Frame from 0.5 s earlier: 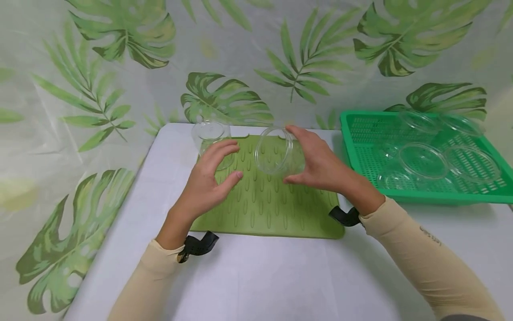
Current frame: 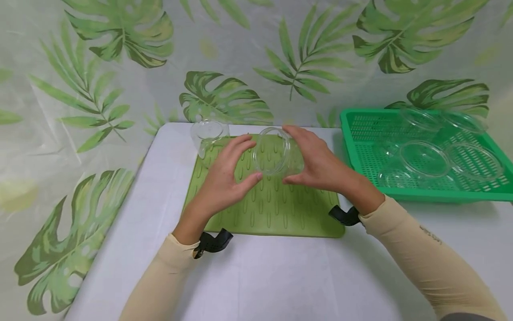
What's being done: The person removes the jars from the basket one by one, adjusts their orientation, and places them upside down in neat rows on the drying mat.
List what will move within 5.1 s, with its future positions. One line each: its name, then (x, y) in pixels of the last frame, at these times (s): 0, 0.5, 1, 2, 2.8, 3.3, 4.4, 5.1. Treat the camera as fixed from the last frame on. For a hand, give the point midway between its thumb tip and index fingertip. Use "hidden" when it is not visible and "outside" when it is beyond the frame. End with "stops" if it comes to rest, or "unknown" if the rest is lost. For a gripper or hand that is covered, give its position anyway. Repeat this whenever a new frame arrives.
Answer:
clear plastic jar: (280, 155) (279, 156) (277, 158) (272, 163) (269, 166) (269, 168) (268, 165) (268, 163)
left hand: (261, 158) (267, 157) (274, 157) (273, 162) (263, 166) (254, 168) (247, 165) (246, 165)
right hand: (286, 155) (286, 156) (285, 158) (280, 163) (283, 167) (287, 166) (290, 162) (291, 159)

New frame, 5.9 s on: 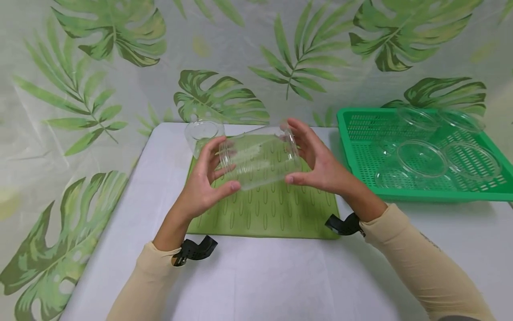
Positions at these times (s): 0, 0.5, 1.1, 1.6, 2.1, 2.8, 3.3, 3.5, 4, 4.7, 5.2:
clear plastic jar: (260, 158) (265, 156) (277, 153) (286, 148) (289, 146) (288, 142) (286, 141) (284, 140) (278, 139) (275, 136) (270, 141)
left hand: (238, 160) (228, 170) (208, 189) (198, 198) (199, 205) (201, 213) unknown
right hand: (289, 149) (293, 143) (296, 142) (302, 138) (302, 139) (297, 134) (293, 132) (290, 130) (283, 129) (278, 124) (272, 129)

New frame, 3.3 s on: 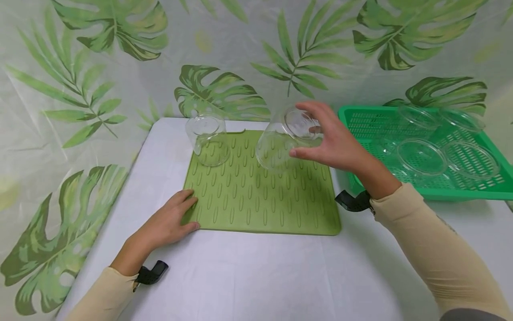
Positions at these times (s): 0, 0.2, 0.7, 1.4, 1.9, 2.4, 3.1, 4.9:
clear plastic jar: (289, 138) (286, 137) (280, 136) (277, 134) (272, 138) (269, 138) (265, 139) (259, 139)
right hand: (296, 130) (293, 128) (285, 127) (280, 121) (274, 126) unknown

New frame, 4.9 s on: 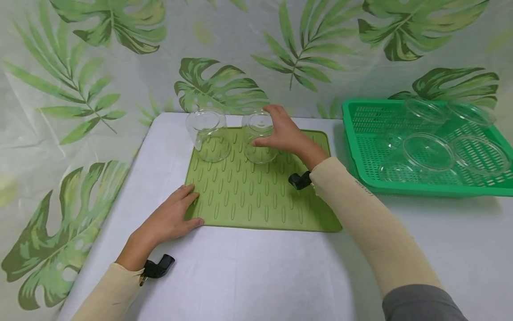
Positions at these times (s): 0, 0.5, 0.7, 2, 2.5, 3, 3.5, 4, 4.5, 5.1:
right hand: (261, 124) (260, 124) (261, 123) (267, 125) (266, 125) (269, 124) (295, 118) (326, 117) (366, 117) (381, 129)

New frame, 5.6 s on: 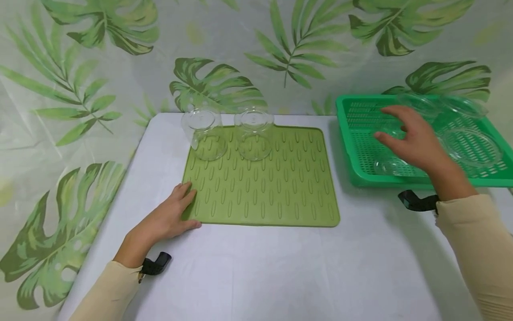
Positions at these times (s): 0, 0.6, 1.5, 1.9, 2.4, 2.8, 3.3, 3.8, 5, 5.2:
clear plastic jar: (410, 155) (410, 155) (409, 152) (407, 153) (401, 154) (398, 154) (399, 154) (410, 144) (418, 121) (417, 118)
right hand: (380, 123) (393, 130) (412, 138) (403, 144) (407, 144) (406, 146) (412, 145) (419, 134) (430, 114) (429, 112)

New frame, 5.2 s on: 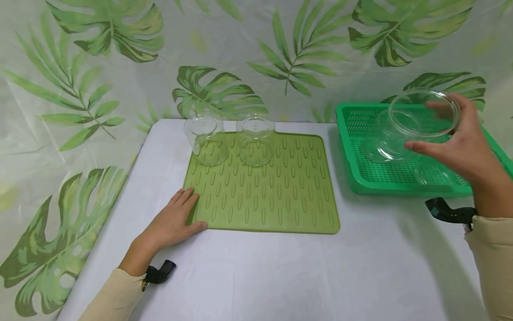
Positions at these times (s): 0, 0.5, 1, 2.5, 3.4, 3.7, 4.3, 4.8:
clear plastic jar: (414, 127) (411, 124) (403, 122) (353, 121) (317, 132) (313, 136) (307, 147) hidden
right hand: (426, 120) (424, 115) (414, 111) (356, 114) (314, 130) (308, 135) (301, 146) unknown

